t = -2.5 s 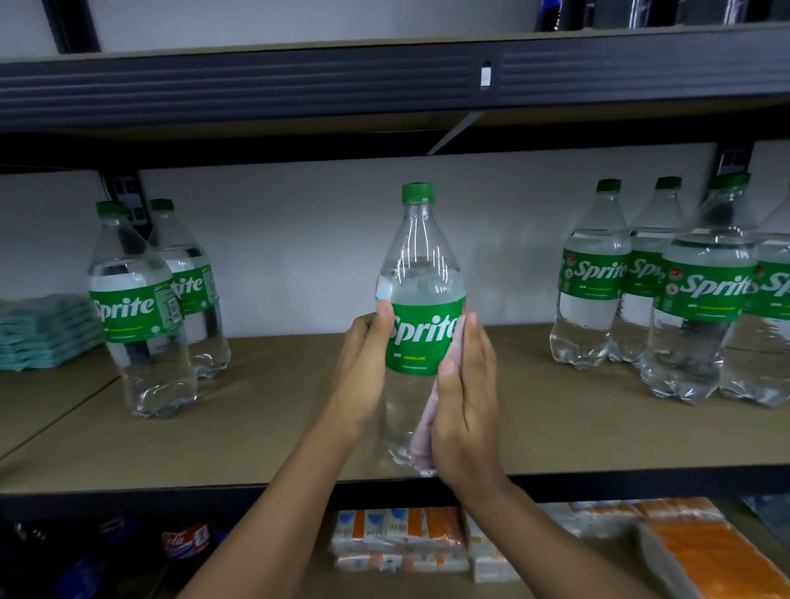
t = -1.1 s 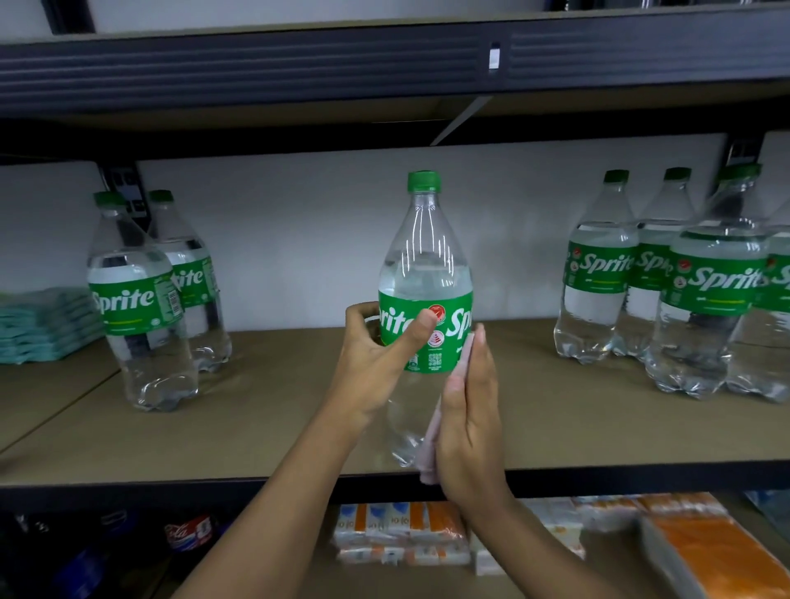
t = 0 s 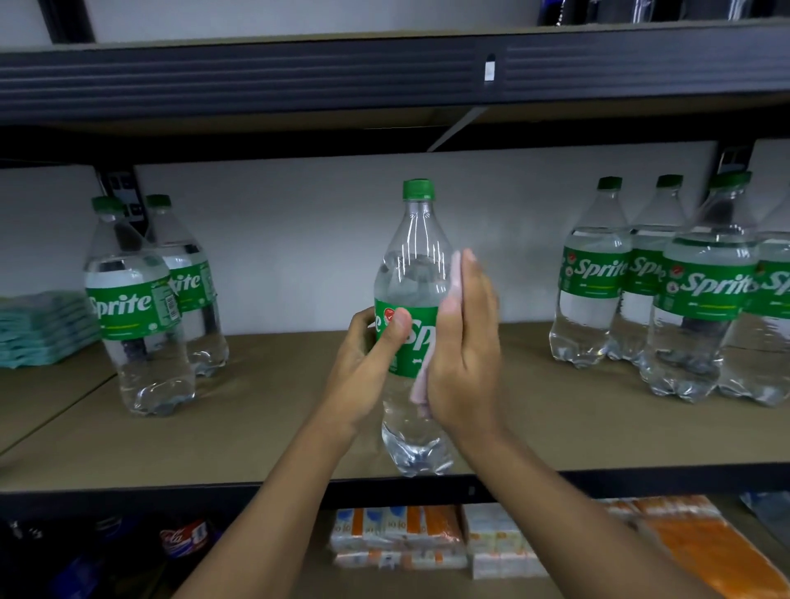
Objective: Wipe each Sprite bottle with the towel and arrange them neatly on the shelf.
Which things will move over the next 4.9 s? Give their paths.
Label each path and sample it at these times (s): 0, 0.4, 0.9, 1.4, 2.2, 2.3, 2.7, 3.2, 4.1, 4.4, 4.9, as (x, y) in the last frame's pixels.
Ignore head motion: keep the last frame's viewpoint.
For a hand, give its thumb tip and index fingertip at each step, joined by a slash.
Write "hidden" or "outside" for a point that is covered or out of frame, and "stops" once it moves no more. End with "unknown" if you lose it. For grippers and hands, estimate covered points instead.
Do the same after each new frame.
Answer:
clear Sprite bottle with green label: (416, 330) (420, 329) (417, 329) (420, 334) (412, 332) (415, 334) (417, 332) (417, 329) (415, 330) (409, 320) (465, 288)
pink towel: (438, 333) (441, 369) (429, 416) (420, 218) (427, 304) (437, 355) (441, 347) (458, 409) (556, 454) stops
left hand: (408, 312)/(404, 317) (429, 297)/(403, 305) (394, 278)/(393, 300) (405, 294)/(400, 274) (400, 282)/(403, 276) (400, 285)/(404, 279) (399, 287)/(402, 276) (395, 291)/(388, 270) (415, 402)/(367, 339) (411, 394)/(374, 340) (461, 345)/(437, 306)
right hand: (455, 298)/(463, 254) (458, 326)/(470, 283) (451, 379)/(470, 332) (424, 185)/(422, 140) (450, 261)/(450, 224) (457, 333)/(469, 292) (470, 291)/(469, 260) (470, 347)/(459, 325) (447, 406)/(462, 338) (428, 398)/(447, 340) (469, 345)/(487, 306)

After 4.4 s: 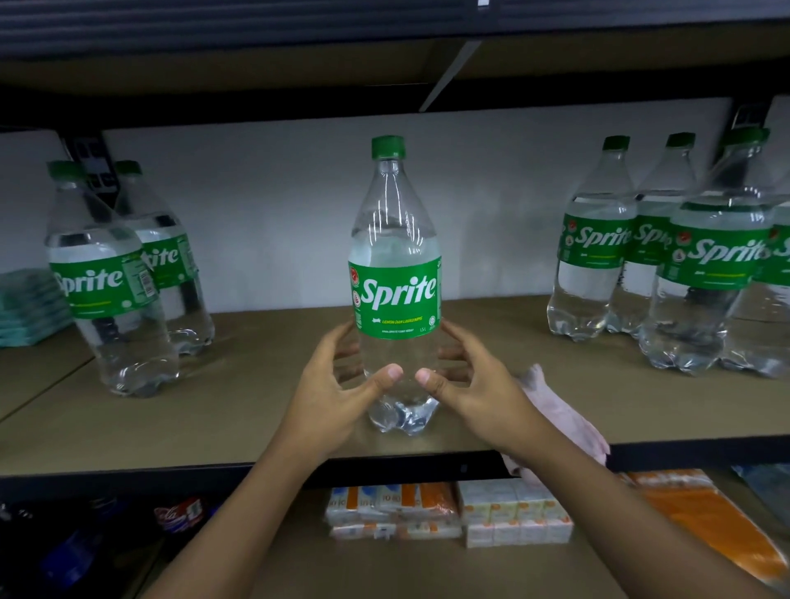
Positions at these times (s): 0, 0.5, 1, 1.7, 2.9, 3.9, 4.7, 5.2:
clear Sprite bottle with green label: (395, 291) (456, 259) (592, 258) (644, 259) (637, 261) stops
clear Sprite bottle with green label: (105, 283) (105, 283) (105, 283) (105, 283) (105, 283) (115, 285) (349, 290) (411, 288)
left hand: (399, 371)/(360, 315) (454, 320)/(429, 278) (578, 322)/(551, 289) (637, 320)/(605, 287) (224, 349)/(217, 339) (114, 344)/(101, 333) (348, 363)/(323, 345) (413, 368)/(371, 328)
right hand: (417, 374)/(439, 314) (462, 319)/(482, 278) (592, 327)/(608, 298) (637, 333)/(661, 310) (296, 341)/(292, 330) (130, 344)/(161, 315) (362, 361)/(387, 331) (431, 369)/(447, 332)

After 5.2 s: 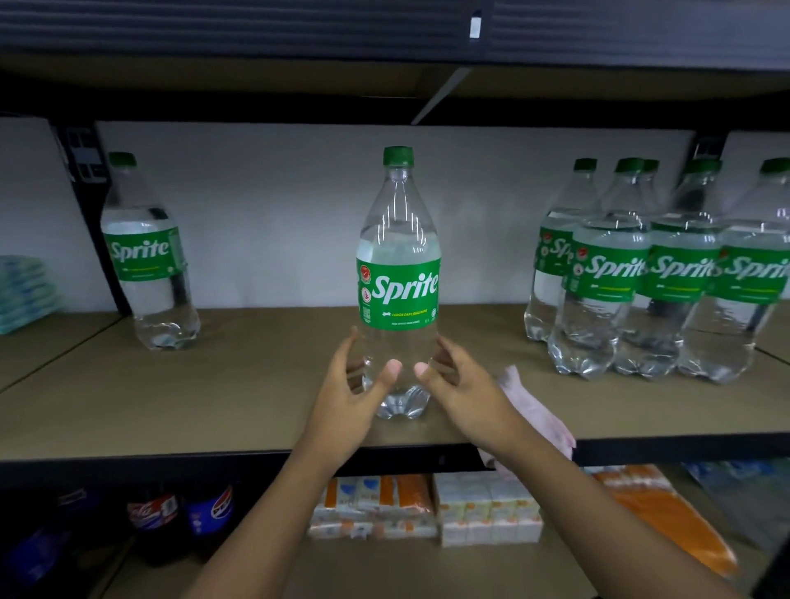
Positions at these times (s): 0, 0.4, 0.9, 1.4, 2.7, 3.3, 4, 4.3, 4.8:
clear Sprite bottle with green label: (399, 289) (399, 288) (398, 290) (405, 290) (417, 294) (409, 295) (407, 298) (399, 297) (396, 298)
pink towel: (535, 422) (519, 425) (440, 306) (420, 326) (422, 374) (416, 371) (421, 378) (422, 281) (414, 374)
left hand: (398, 363)/(359, 325) (393, 366)/(360, 331) (359, 281)/(348, 267) (379, 268)/(392, 277) (407, 279)/(386, 279) (397, 284)/(377, 280) (384, 278)/(380, 283) (395, 280)/(383, 282) (383, 273)/(368, 281)
right hand: (414, 366)/(431, 332) (466, 397)/(466, 382) (452, 266)/(460, 221) (393, 336)/(413, 287) (435, 343)/(460, 301) (429, 344)/(458, 296) (436, 347)/(455, 304) (436, 238)/(442, 196) (431, 337)/(449, 295)

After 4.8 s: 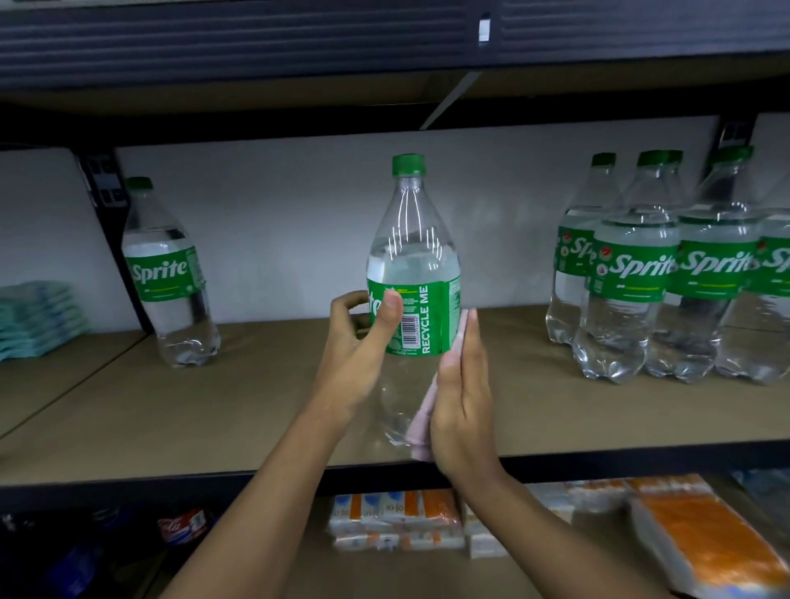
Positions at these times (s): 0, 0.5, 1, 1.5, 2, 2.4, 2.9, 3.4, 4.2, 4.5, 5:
pink towel: (436, 389) (436, 334) (417, 275) (424, 355) (428, 381) (427, 280) (433, 354) (434, 373) (431, 396) (431, 315) (430, 376)
left hand: (398, 286)/(383, 293) (410, 300)/(385, 298) (385, 291)/(393, 301) (397, 300)/(383, 300) (414, 309)/(378, 301) (397, 286)/(401, 298) (392, 299)/(404, 302) (405, 298)/(392, 299) (404, 303)/(397, 301) (391, 292)/(398, 301) (402, 302)/(383, 301)
right hand: (451, 348)/(468, 304) (436, 316)/(460, 267) (433, 229)/(428, 190) (440, 313)/(459, 265) (439, 353)/(460, 305) (441, 233)/(441, 191) (453, 316)/(467, 269) (447, 346)/(470, 295) (445, 365)/(464, 318) (445, 269)/(458, 217) (440, 345)/(468, 294)

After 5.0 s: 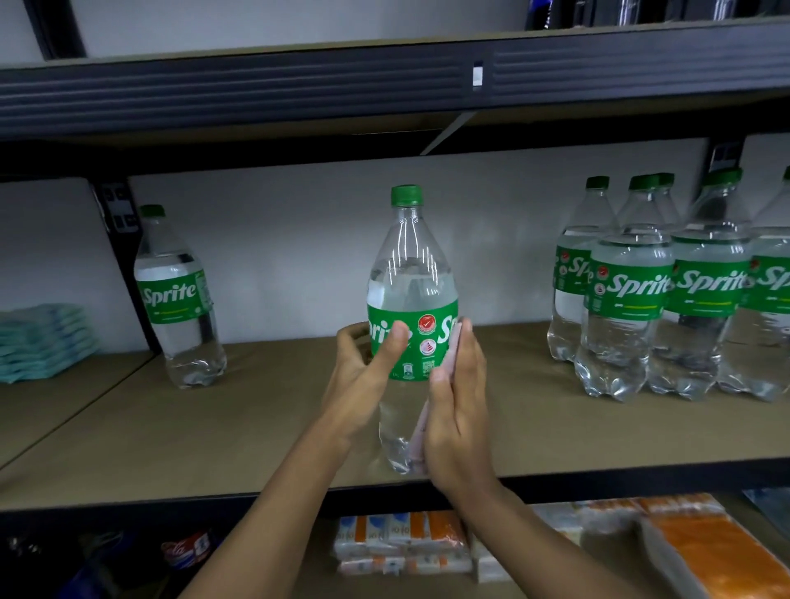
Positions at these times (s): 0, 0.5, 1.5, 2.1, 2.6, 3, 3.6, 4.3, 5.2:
clear Sprite bottle with green label: (412, 333) (413, 336) (415, 335) (410, 337) (411, 335) (412, 334) (415, 335) (413, 334) (497, 285)
pink towel: (433, 398) (437, 359) (441, 396) (412, 236) (424, 272) (440, 408) (541, 445) stops
left hand: (406, 326)/(387, 324) (401, 320)/(394, 316) (410, 291)/(400, 309) (405, 309)/(386, 291) (407, 298)/(386, 291) (403, 314)/(393, 296) (400, 330)/(396, 306) (415, 431)/(375, 365) (490, 350)/(468, 320)
right hand: (443, 367)/(469, 317) (445, 335)/(465, 284) (457, 359)/(471, 315) (413, 178)/(378, 173) (438, 227)/(427, 193) (464, 366)/(456, 331) (490, 413)/(491, 404) (434, 419)/(456, 353) (504, 340)/(521, 323)

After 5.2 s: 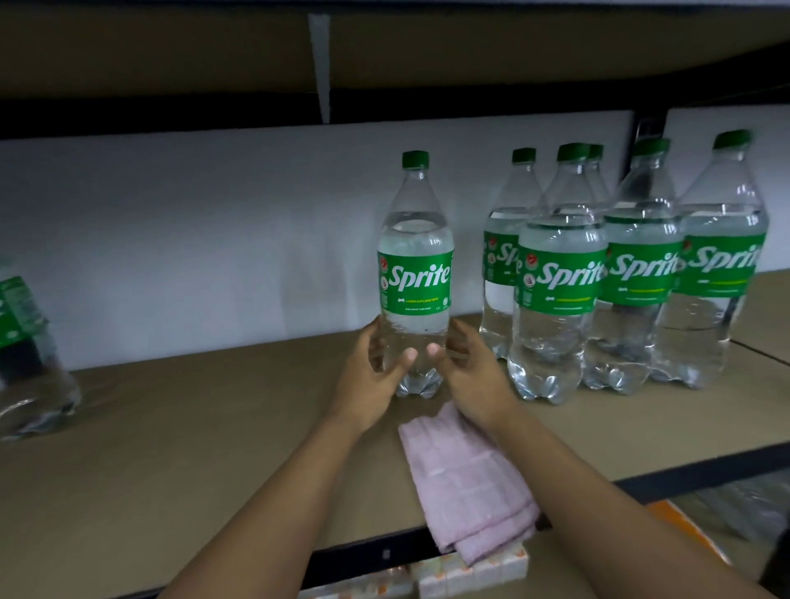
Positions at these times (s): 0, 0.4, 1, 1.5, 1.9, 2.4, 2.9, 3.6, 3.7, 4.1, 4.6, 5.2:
clear Sprite bottle with green label: (416, 279) (454, 267) stops
clear Sprite bottle with green label: (17, 333) (17, 333) (17, 333) (17, 333) (17, 333) (17, 333) outside (154, 349) (189, 348) (275, 347) (273, 344) (265, 350)
pink towel: (468, 483) (468, 483) (468, 483) (468, 483) (468, 483) (468, 483) (468, 483) (468, 483) (468, 483) (468, 483) (468, 483) (381, 460)
left hand: (413, 356)/(388, 321) (459, 333)/(432, 310) (452, 325)/(427, 303) (372, 355)/(358, 339) (101, 420)/(101, 408) outside outside (128, 441)/(130, 398) (164, 445)/(168, 396) (268, 447)/(241, 403) (265, 459)/(239, 401) (216, 417)/(214, 359)
right hand: (427, 345)/(448, 321) (466, 341)/(474, 323) (467, 333)/(473, 318) (410, 333)/(427, 325) (197, 402)/(216, 382) (19, 401)/(42, 389) (12, 387)/(51, 358) (168, 432)/(205, 384) (209, 435)/(243, 384) (301, 440)/(328, 384) (377, 439)/(386, 417) (379, 379)/(366, 344)

